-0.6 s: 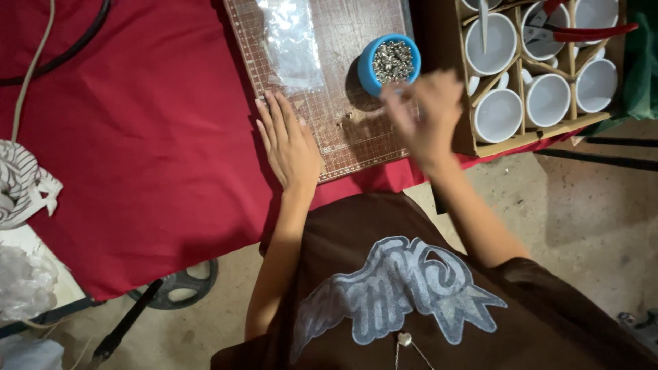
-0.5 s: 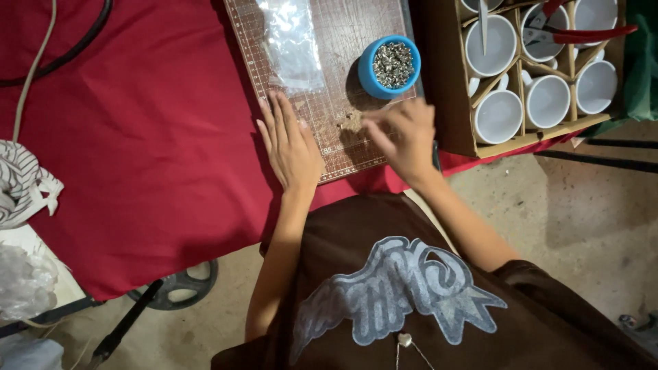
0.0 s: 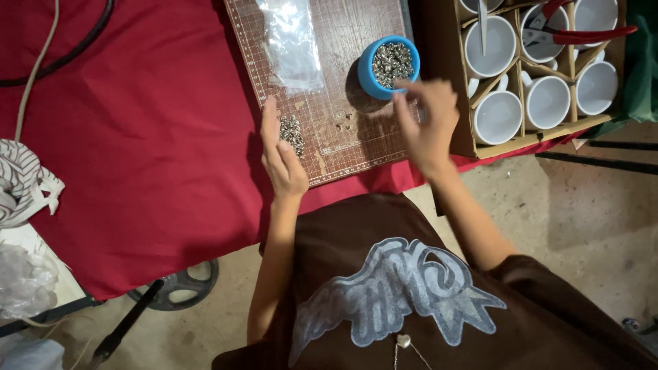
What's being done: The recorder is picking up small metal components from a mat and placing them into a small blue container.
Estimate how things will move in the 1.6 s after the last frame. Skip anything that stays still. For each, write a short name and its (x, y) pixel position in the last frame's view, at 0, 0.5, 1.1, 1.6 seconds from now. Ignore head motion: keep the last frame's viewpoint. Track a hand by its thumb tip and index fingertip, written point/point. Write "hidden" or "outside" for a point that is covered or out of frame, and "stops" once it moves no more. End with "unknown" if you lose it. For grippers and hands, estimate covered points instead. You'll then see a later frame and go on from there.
small metal component: hidden (383, 69) (366, 114) hidden
right hand: (395, 96)/(399, 86) (383, 73)/(391, 67) (369, 120)/(370, 111) (382, 83)/(388, 74)

